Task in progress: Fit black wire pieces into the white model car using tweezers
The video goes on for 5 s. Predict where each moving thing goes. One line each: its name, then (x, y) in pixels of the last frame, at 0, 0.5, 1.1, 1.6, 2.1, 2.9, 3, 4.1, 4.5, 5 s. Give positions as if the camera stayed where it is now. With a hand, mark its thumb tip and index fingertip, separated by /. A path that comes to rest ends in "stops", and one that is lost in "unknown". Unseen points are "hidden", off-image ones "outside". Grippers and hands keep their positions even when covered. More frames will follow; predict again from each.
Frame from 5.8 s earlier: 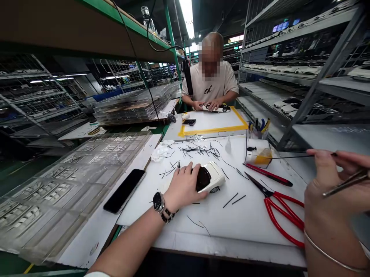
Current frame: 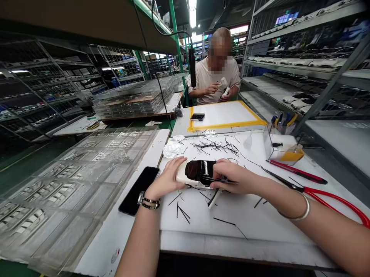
black tweezers: (221, 181) (223, 165) (240, 135) (235, 141) (236, 141) (248, 168) (250, 171) (245, 172) (250, 168) (241, 172)
left hand: (186, 185)/(189, 159) (195, 181)/(195, 172) (203, 178)/(203, 181) (200, 175)/(201, 177) (199, 174)/(201, 177) (205, 179)/(206, 182) (204, 179)/(206, 181) (200, 179)/(202, 180) stops
right hand: (212, 184)/(221, 182) (212, 170)/(223, 166) (225, 136)/(230, 139) (228, 142)/(232, 142) (228, 143)/(232, 142) (228, 171)/(242, 169) (230, 172)/(243, 171) (224, 172)/(238, 174) (229, 173)/(237, 170) (228, 180)/(233, 175)

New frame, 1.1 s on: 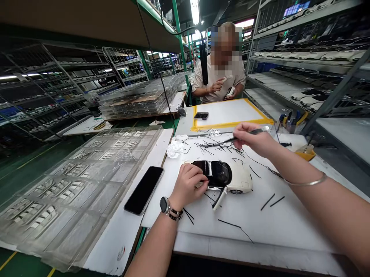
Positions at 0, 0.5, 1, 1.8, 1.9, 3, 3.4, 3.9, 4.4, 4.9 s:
black tweezers: (246, 135) (240, 140) (241, 140) (251, 169) (253, 172) (245, 171) (250, 168) (242, 172) stops
right hand: (230, 136)/(235, 139) (233, 141)/(237, 142) (233, 142)/(237, 141) (233, 173)/(248, 171) (236, 174)/(249, 173) (229, 174)/(244, 177) (235, 176)/(243, 172) (233, 182)/(238, 177) stops

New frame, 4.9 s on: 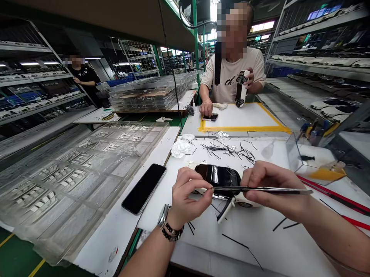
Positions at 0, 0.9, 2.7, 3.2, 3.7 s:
black tweezers: (265, 189) (261, 185) (290, 213) stops
red-handled scissors: (353, 221) (353, 221) (324, 212) hidden hidden
black wire piece: (217, 188) (218, 184) (211, 199) stops
left hand: (211, 187)/(213, 188) (213, 189)/(211, 181) (210, 204)/(213, 209) (211, 204)/(212, 210) (213, 205)/(211, 206)
right hand: (248, 196)/(255, 192) (246, 188)/(255, 187) (328, 220)/(300, 202) unknown

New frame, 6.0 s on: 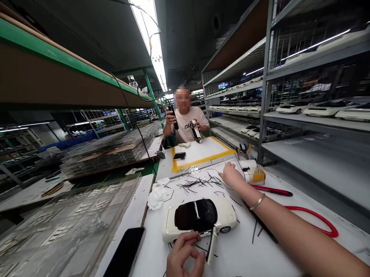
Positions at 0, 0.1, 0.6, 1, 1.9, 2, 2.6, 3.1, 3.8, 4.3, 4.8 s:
black tweezers: (263, 225) (263, 225) (263, 225) (263, 225) (263, 225) (263, 225) (263, 225) (263, 225) (263, 225) (263, 225) (239, 218)
small translucent glue bottle: hidden hidden (217, 178) (216, 205) (210, 217) (210, 216) (210, 215) (210, 217) (224, 167) (225, 173) (224, 174)

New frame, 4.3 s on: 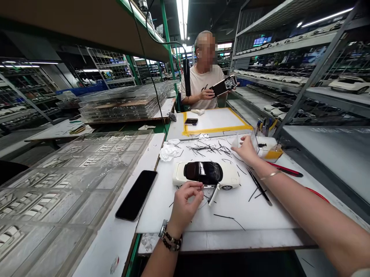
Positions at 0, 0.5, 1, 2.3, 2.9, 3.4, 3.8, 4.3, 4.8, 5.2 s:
black tweezers: (260, 185) (242, 178) (220, 168) (221, 170) (224, 175) (224, 179) (224, 180) (224, 185) (224, 181) (224, 180)
left hand: (202, 191)/(205, 201) (201, 192)/(203, 204) (204, 196)/(203, 207) (201, 182)/(199, 164) stops

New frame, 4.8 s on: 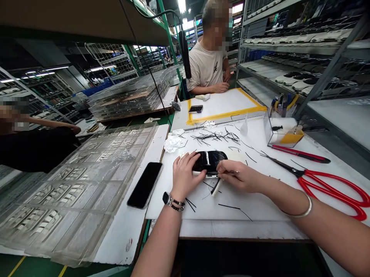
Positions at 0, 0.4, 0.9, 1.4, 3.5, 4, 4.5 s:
black tweezers: (227, 172) (227, 171) (229, 170) outside hidden (238, 154) (238, 155)
black wire piece: (261, 185) (261, 185) (261, 185) (261, 185) hidden (214, 165) (215, 165)
right hand: (222, 175)/(223, 178) (222, 174)/(223, 177) (223, 172)/(225, 174) outside unknown

